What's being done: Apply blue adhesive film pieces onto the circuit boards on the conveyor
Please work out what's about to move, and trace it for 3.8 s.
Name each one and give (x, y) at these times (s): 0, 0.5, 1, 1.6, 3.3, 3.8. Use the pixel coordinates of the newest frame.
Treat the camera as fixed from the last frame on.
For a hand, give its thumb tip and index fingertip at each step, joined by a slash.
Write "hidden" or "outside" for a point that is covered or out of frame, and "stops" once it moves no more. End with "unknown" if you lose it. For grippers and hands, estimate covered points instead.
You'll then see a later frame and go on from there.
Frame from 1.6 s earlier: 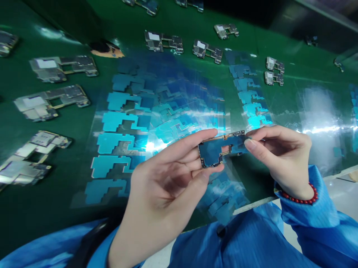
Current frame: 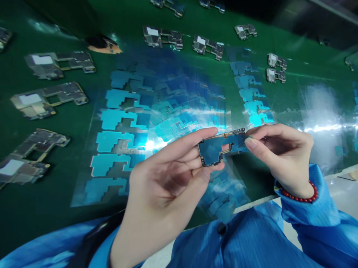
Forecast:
phone circuit board: (223, 146) (223, 146) (222, 146) (214, 146) (250, 51) (250, 51)
blue adhesive film piece: (223, 146) (223, 146) (222, 144) (227, 144) (265, 25) (265, 25)
left hand: (217, 166)/(222, 129) (220, 163)/(218, 131) (216, 157)/(214, 133) (220, 149)/(215, 137) (208, 143)/(211, 140) (206, 129)/(202, 129)

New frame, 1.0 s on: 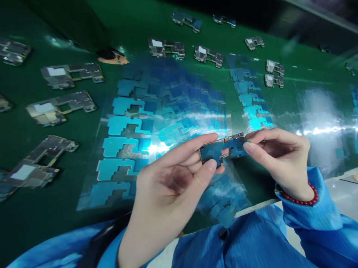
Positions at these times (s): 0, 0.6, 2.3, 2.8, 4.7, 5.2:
phone circuit board: (223, 149) (222, 149) (333, 33) stops
blue adhesive film piece: (223, 149) (222, 149) (333, 33) stops
left hand: (217, 160)/(214, 137) (220, 152)/(215, 141) (209, 147)/(212, 144) (207, 134)/(204, 133) unknown

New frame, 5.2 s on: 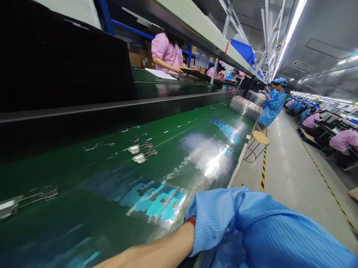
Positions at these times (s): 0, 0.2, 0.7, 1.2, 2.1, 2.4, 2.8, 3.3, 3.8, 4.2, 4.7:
blue adhesive film piece: hidden hidden outside outside outside (85, 260) outside outside outside outside outside

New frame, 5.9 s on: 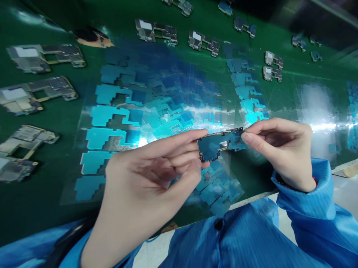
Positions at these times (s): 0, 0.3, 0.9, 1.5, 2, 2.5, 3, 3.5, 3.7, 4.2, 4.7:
phone circuit board: (222, 144) (222, 143) (221, 141) (221, 140) hidden (258, 96) outside stops
blue adhesive film piece: (222, 144) (222, 143) (221, 141) (221, 140) hidden (258, 96) outside stops
clear plastic backing sheet: hidden hidden hidden hidden hidden (197, 145) (197, 145) (197, 145) (197, 145) (197, 145) (208, 122)
left hand: (201, 160)/(210, 131) (204, 160)/(211, 132) (208, 157)/(207, 133) (206, 154)/(204, 133) (204, 152)/(203, 132) (199, 134)/(196, 126) (182, 146)/(178, 160) (142, 120)/(145, 121) (158, 106)/(140, 66) unknown
right hand: (239, 138)/(244, 136) (239, 139)/(244, 137) (238, 139)/(244, 137) (237, 140)/(239, 138) (234, 139)/(242, 124) (262, 97)/(258, 103) (269, 22)/(272, 14) (231, 19)/(233, 20) (200, 56)/(203, 52) (182, 172)/(148, 94) (245, 94)/(215, 96)

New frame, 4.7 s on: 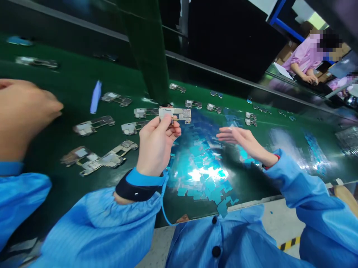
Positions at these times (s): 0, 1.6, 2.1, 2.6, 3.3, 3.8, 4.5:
phone circuit board: (175, 115) hidden hidden hidden (202, 171) (198, 166) (206, 177)
clear plastic backing sheet: (215, 141) (285, 157) (285, 153) stops
sheet of blue film pieces: (208, 182) (208, 182) (206, 175) (209, 171) (209, 175) stops
right hand: (231, 130)/(219, 131) (278, 161)/(279, 146) (213, 187)/(208, 172) (225, 167)/(219, 160) (223, 175)/(221, 164) (220, 165)/(217, 163) (222, 156)/(220, 152)

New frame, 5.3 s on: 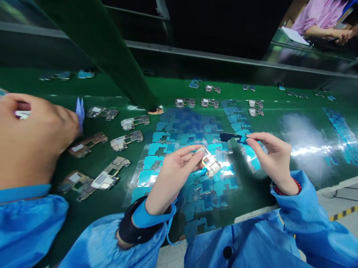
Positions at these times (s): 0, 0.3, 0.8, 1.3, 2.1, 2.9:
phone circuit board: (209, 162) (207, 152) (217, 155) (218, 158) stops
blue adhesive film piece: (233, 137) (247, 144) (220, 156) (218, 158) stops
left hand: (208, 151)/(203, 149) (207, 152)/(199, 145) (211, 159)/(211, 144) (214, 167)/(214, 149) stops
right hand: (249, 141)/(247, 140) (255, 146)/(251, 148) (235, 153)/(237, 152) (231, 154)/(235, 153) (230, 154)/(233, 154) (230, 153)/(232, 154)

